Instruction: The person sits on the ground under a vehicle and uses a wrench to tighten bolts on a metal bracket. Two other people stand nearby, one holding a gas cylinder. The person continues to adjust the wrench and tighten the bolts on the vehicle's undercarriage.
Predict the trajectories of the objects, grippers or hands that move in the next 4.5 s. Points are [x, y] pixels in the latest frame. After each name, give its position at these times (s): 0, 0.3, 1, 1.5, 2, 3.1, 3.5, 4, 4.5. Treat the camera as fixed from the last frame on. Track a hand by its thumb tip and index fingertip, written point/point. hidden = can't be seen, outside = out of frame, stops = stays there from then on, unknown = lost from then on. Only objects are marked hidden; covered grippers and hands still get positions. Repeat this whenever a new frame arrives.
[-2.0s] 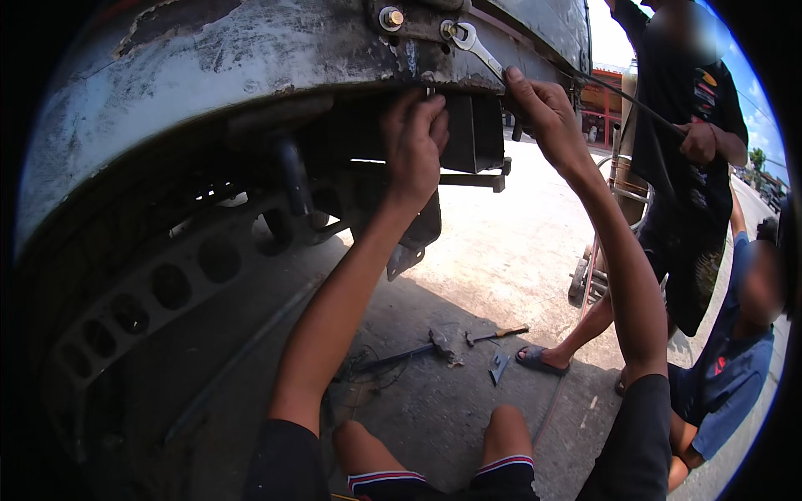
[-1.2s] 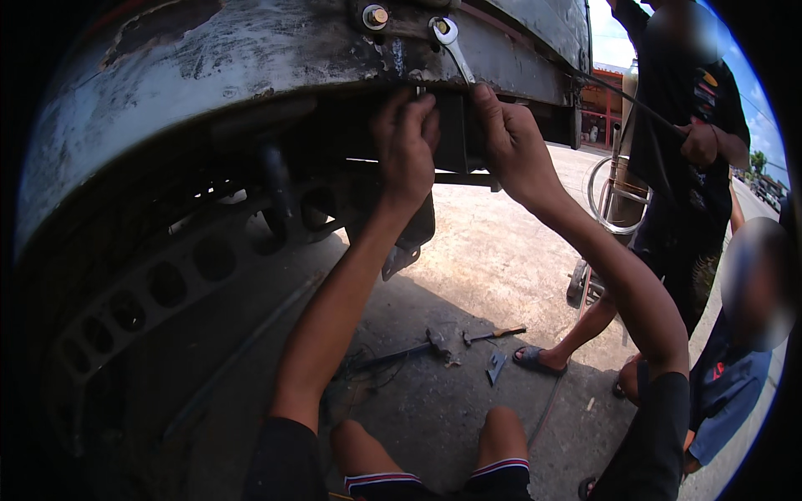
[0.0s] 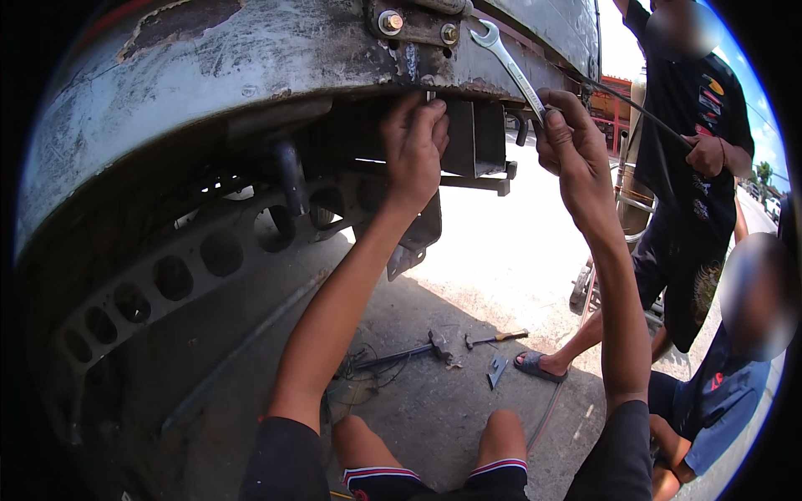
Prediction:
silver combination wrench: [518, 78] [496, 80] [487, 65] [416, 101] [460, 29] [489, 57] [439, 112] outside [508, 86]
left hand: [435, 107]/[422, 95] [425, 96]/[423, 102] [427, 106]/[406, 93] [436, 110]/[430, 103] [443, 101]/[443, 107] [432, 109]/[427, 95] [432, 109]/[437, 103] [427, 117]/[434, 118] [430, 111]/[430, 98]
right hand: [550, 116]/[532, 108] [532, 92]/[514, 86] [511, 87]/[511, 102] [405, 105]/[369, 164] outside [518, 80]/[524, 95] [429, 147]/[446, 203] outside [532, 111]/[518, 115]

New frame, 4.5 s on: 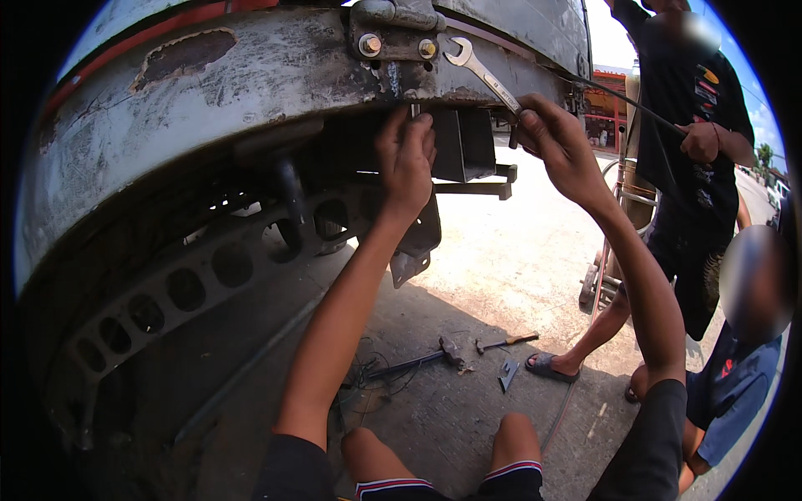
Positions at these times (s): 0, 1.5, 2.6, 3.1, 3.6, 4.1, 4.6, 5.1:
silver combination wrench: [499, 90] [422, 117] [503, 384] outside [590, 428] [586, 262] [595, 199] [597, 124]
silver combination wrench: [415, 111] hidden [406, 175] [448, 411] [457, 425] [503, 260] [553, 125] [556, 125]
left hand: [427, 119]/[426, 107] [411, 143]/[410, 126] [421, 179]/[431, 165] [452, 418]/[453, 423] [461, 430]/[463, 427] [505, 258]/[506, 245] [545, 103]/[549, 105] [555, 102]/[558, 102]
right hand: [524, 112]/[511, 118] [413, 140]/[399, 184] [502, 393]/[497, 399] outside [590, 437]/[586, 437] [587, 265]/[583, 269] [604, 137]/[593, 141] [600, 131]/[596, 134]

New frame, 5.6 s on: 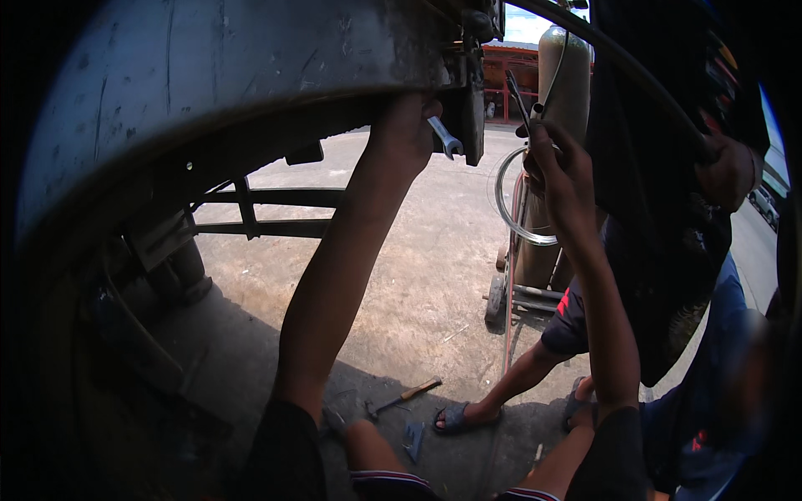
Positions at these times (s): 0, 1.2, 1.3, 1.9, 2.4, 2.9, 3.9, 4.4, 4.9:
silver combination wrench: [524, 115] [520, 117] [518, 121] [524, 161] [534, 157] [501, 64] [499, 129] [471, 48] hidden
silver combination wrench: [436, 127] [415, 131] [423, 133] [429, 124] [432, 108] hidden hidden hidden hidden
left hand: [434, 92]/[434, 81] [405, 68]/[415, 66] [407, 63]/[417, 62] [426, 83]/[424, 69] [460, 103]/[448, 91] [450, 82]/[444, 81] [452, 85]/[444, 103] [443, 85]/[440, 86] [448, 82]/[447, 109]
right hand: [534, 127]/[520, 130] [535, 138]/[525, 134] [536, 142]/[527, 140] [536, 171]/[528, 170] [543, 169]/[535, 165] [518, 66]/[507, 52] [508, 120]/[496, 107] [488, 38]/[481, 24] [488, 66]/[477, 40]

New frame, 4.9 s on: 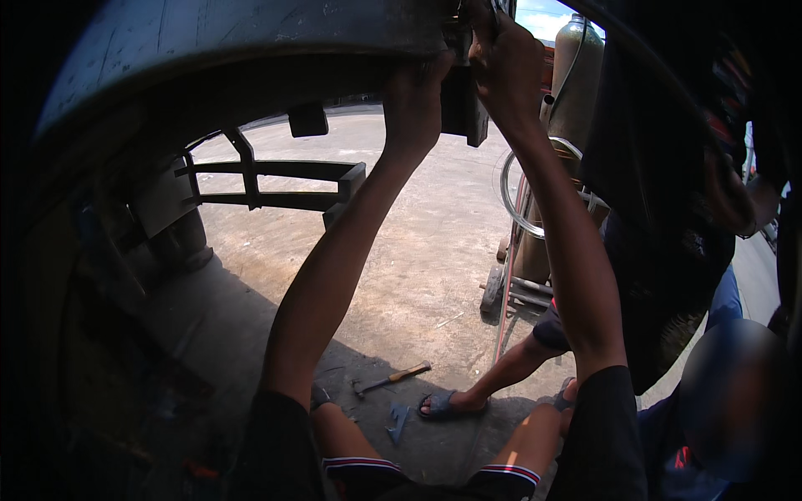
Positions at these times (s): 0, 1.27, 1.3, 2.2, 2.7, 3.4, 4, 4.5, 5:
silver combination wrench: hidden [487, 19] [487, 18] [491, 57] [482, 72] [498, 50] [494, 35] [467, 99] [492, 49]
right hand: [491, 44]/[481, 19] [475, 32]/[481, 23] [474, 29]/[480, 21] [493, 57]/[486, 53] [479, 56]/[470, 66] [499, 48]/[485, 65] [494, 35]/[491, 35] [474, 50]/[443, 78] [496, 40]/[478, 47]

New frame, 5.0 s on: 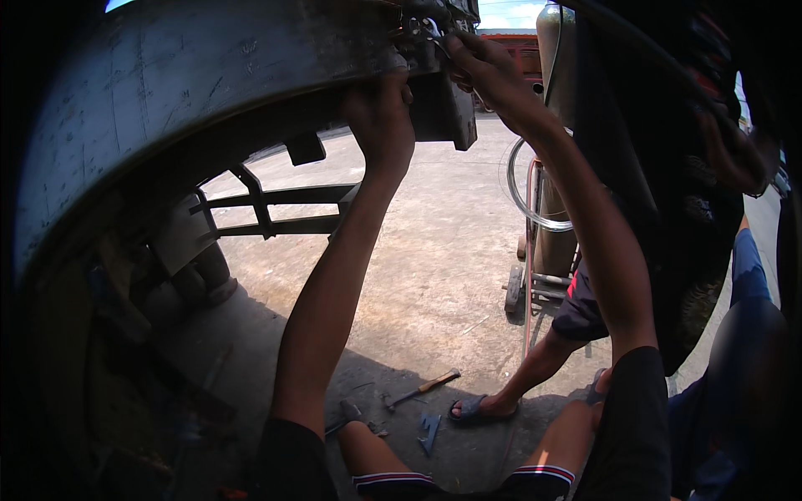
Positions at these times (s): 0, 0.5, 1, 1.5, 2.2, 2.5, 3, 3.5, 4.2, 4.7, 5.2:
silver combination wrench: [447, 50] [441, 39] [444, 51] [439, 57] [425, 91] [415, 110] [443, 80] [435, 94] [492, 263] hidden hidden
left hand: [399, 69]/[403, 85] [403, 70]/[401, 77] [403, 69]/[402, 76] [400, 67]/[404, 87] [397, 70]/[405, 82] [394, 72]/[403, 89] [398, 66]/[400, 75] [404, 66]/[409, 60] [395, 71]/[398, 110] [397, 64]/[400, 87] [396, 91]/[404, 91]
right hand: [447, 41]/[435, 51] [445, 38]/[436, 30] [444, 43]/[437, 50] [434, 50]/[427, 66] [428, 33]/[403, 48] [427, 41]/[399, 58] [433, 39]/[427, 59] [429, 38]/[411, 55] [489, 245]/[480, 250] [480, 419]/[484, 420] [492, 424]/[496, 424]

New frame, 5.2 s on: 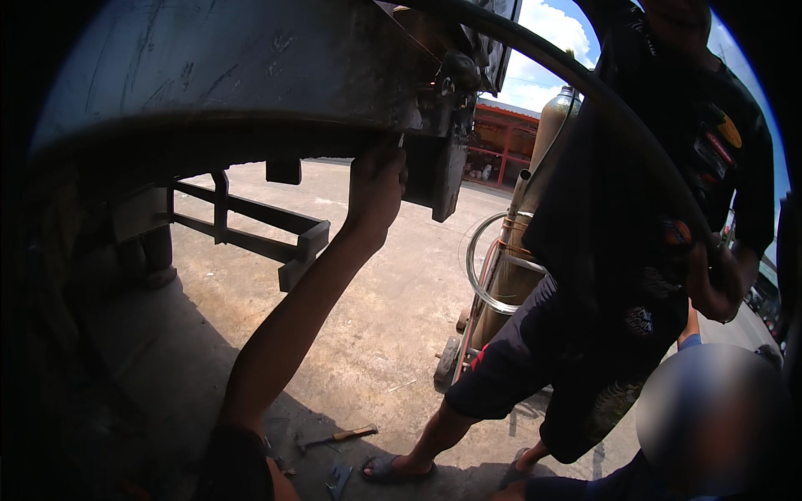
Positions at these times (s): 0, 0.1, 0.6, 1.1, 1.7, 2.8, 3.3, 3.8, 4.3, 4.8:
silver combination wrench: hidden hidden hidden hidden hidden outside outside [505, 175] [496, 143] [504, 131]
silver combination wrench: [401, 142] [403, 145] [412, 164] [420, 181] [396, 196] [412, 167] [404, 163] [413, 164] [422, 170] [427, 161]
left hand: [400, 145]/[407, 147] [411, 139]/[414, 141] [418, 124]/[422, 126] [420, 119]/[421, 120] [407, 110]/[407, 107] [411, 141]/[406, 126] [406, 107]/[413, 104] [431, 117]/[436, 110] [428, 113]/[439, 113] [440, 126]/[442, 118]
right hand: [405, 486]/[410, 486] [409, 486]/[414, 487] [409, 492]/[415, 493] [413, 494]/[420, 494] [406, 498]/[415, 497] outside outside [492, 147]/[487, 139] [472, 100]/[470, 104] [470, 101]/[470, 100]

